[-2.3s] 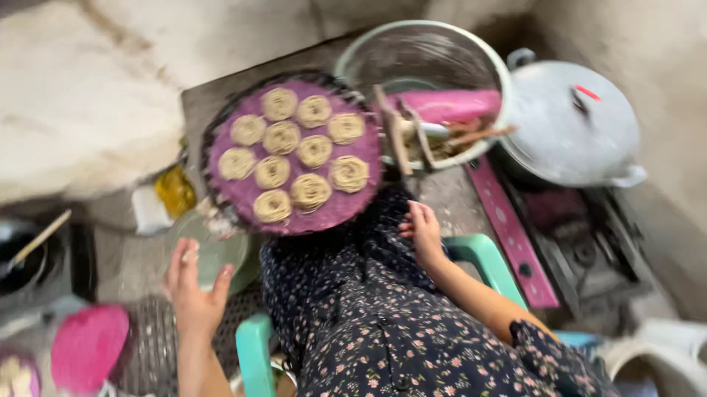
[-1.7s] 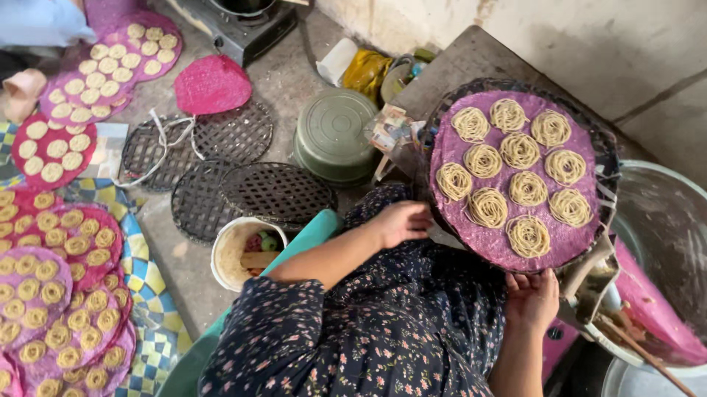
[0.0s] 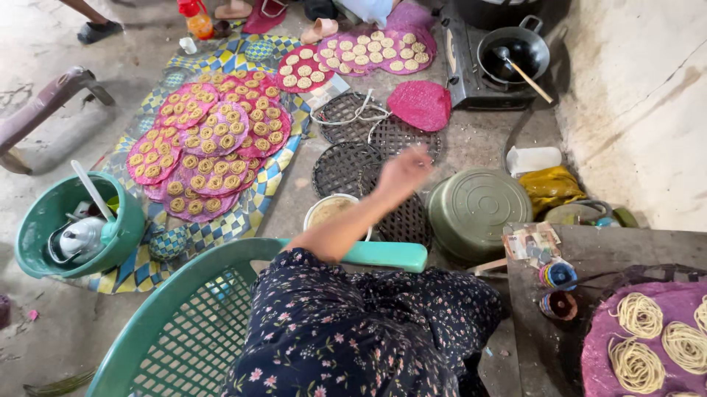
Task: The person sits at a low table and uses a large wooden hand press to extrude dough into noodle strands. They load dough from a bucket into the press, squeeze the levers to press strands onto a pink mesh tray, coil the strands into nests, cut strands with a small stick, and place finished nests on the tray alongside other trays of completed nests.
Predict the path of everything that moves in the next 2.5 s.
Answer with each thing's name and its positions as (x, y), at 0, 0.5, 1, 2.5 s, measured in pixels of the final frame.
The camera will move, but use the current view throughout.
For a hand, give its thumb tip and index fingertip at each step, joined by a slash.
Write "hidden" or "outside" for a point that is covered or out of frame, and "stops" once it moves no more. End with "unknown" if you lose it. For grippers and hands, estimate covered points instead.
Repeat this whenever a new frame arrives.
left hand: (430, 163)/(430, 156) (161, 93)/(151, 95) (52, 161)/(52, 166) outside

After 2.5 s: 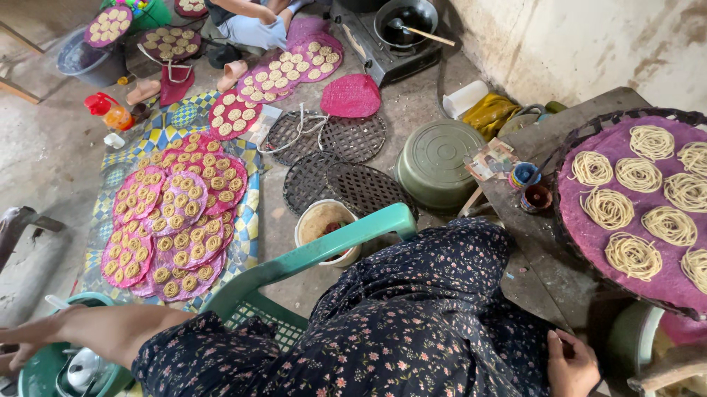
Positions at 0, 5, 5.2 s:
pink mesh sheet: hidden (440, 172) (422, 139)
left hand: outside (401, 171)/(400, 169) (413, 133)/(413, 128)
right hand: (553, 326)/(560, 330) outside outside

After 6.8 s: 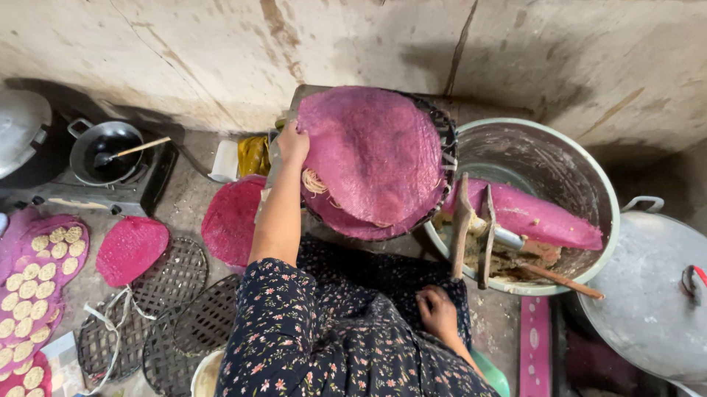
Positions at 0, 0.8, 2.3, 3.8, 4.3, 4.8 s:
pink mesh sheet: (369, 154) (391, 157) (378, 199) (378, 205) (377, 202) (374, 201)
black woven tray with noodle nests: (378, 165) (385, 163) (374, 202) (370, 206) (370, 205) (379, 204)
left hand: (309, 121)/(301, 115) (344, 199)/(357, 189) (339, 264)/(333, 257) (351, 266)/(349, 251) (332, 253)/(323, 235) (325, 237)/(310, 217)
right hand: (418, 297)/(419, 294) (451, 226)/(445, 228) (465, 205)/(471, 204) (448, 151)/(457, 148) (462, 157)/(469, 157) (464, 206)/(476, 207)

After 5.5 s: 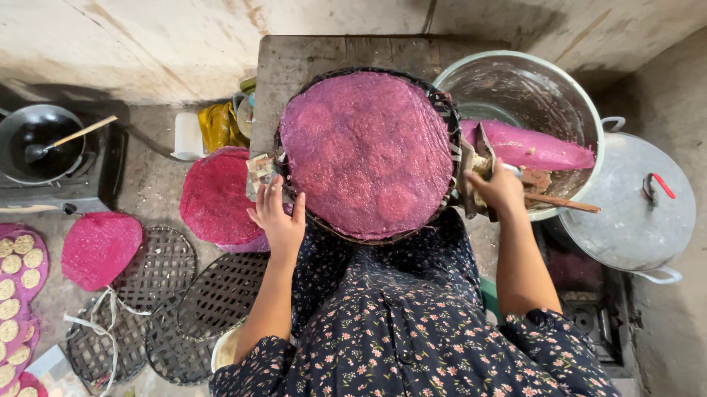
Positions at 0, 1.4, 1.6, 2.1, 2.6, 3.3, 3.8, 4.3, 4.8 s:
wooden press handle with metal barrel: (490, 168) (416, 196) (411, 186) (406, 199) (398, 198) (422, 200) (431, 169) (361, 178) (345, 179)
wooden press handle with plunger: (467, 176) (463, 173) (442, 169) (438, 181) (430, 190) (449, 194) (468, 167) (388, 156) (371, 161)
left hand: (305, 195)/(281, 177) (350, 75)/(394, 45) (325, 79)/(371, 56) (313, 80)/(362, 52) (301, 86)/(346, 61) (429, 186)/(437, 182) (394, 155)/(396, 144) (254, 83)/(304, 51) (228, 88)/(278, 48)
right hand: (468, 172)/(503, 156) (517, 211)/(465, 220) (485, 201)/(459, 216) (493, 224)/(478, 231) (479, 233)/(469, 236) (493, 246)/(477, 234) (501, 223)/(483, 218) (434, 180)/(429, 199) (424, 189)/(424, 202)

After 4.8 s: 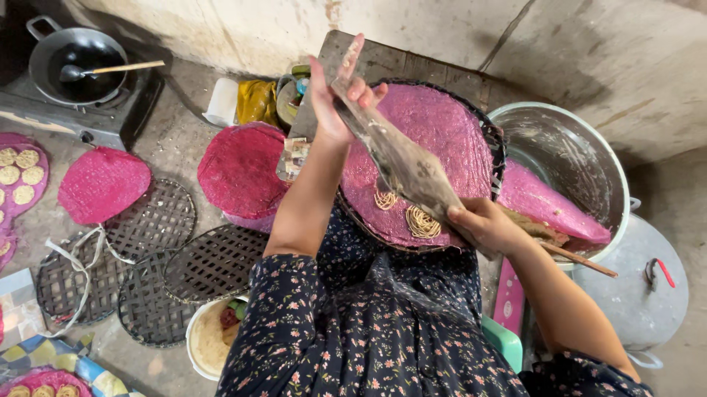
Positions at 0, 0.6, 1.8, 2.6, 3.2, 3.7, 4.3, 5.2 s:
wooden press handle with metal barrel: (400, 179) (390, 194) (420, 170) (381, 147) (375, 142) (381, 173) (381, 162) (483, 216)
wooden press handle with plunger: (418, 171) (410, 189) (440, 165) (395, 138) (387, 133) (395, 163) (393, 153) (505, 207)
left hand: (306, 65)/(362, 43) (299, 84)/(352, 69) (375, 114)/(398, 115) (282, 52)/(321, 32) (258, 35)/(304, 12) (279, 67)/(328, 55) (367, 141)/(377, 147) (285, 156)/(292, 153)
right hand: (456, 212)/(449, 225) (447, 228)/(440, 233) (471, 214)/(457, 220) (427, 166)/(428, 172) (420, 167)/(422, 157) (425, 194)/(425, 183) (420, 189)/(422, 177) (509, 275)/(490, 271)

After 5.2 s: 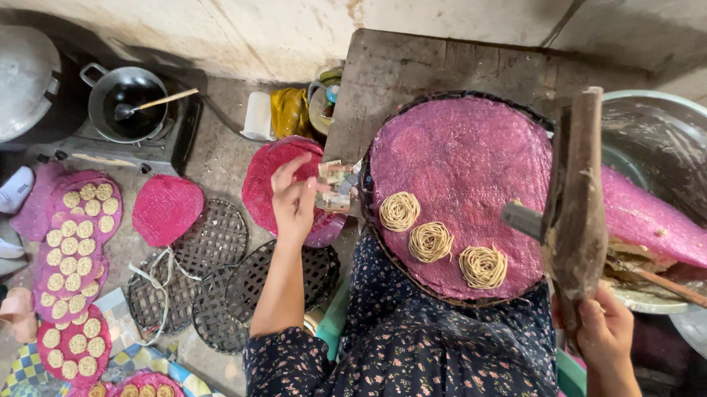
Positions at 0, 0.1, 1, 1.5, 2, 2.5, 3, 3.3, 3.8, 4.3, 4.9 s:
wooden press handle with metal barrel: (551, 226) (563, 229) (538, 277) (553, 209) (543, 161) (585, 224) (584, 234) (574, 229) (542, 212) (560, 192) (560, 193)
wooden press handle with plunger: (581, 215) (594, 217) (654, 268) outside (619, 208) (544, 235) (529, 243) (523, 243) (503, 230) (512, 221) (519, 216)
wooden spatula: (672, 287) (672, 287) (672, 287) (672, 287) (672, 287) (646, 254) (646, 245) (621, 234) (606, 235) (704, 268) outside
left hand: (319, 182)/(326, 177) (324, 199)/(319, 176) (532, 248)/(532, 233) (542, 220)/(552, 197) (583, 188)/(603, 155) (565, 224)/(583, 204) (567, 235)/(564, 219) (562, 235)/(561, 214) (529, 213)/(527, 200) (545, 199)/(542, 188) (551, 190)/(557, 179)
right hand: (589, 300)/(563, 290) (596, 307)/(566, 291) (582, 281)/(641, 240) outside (624, 242)/(632, 226) (628, 247)/(629, 253) (626, 239)/(627, 251) (600, 230)/(601, 242) (587, 236)/(585, 239) outside outside

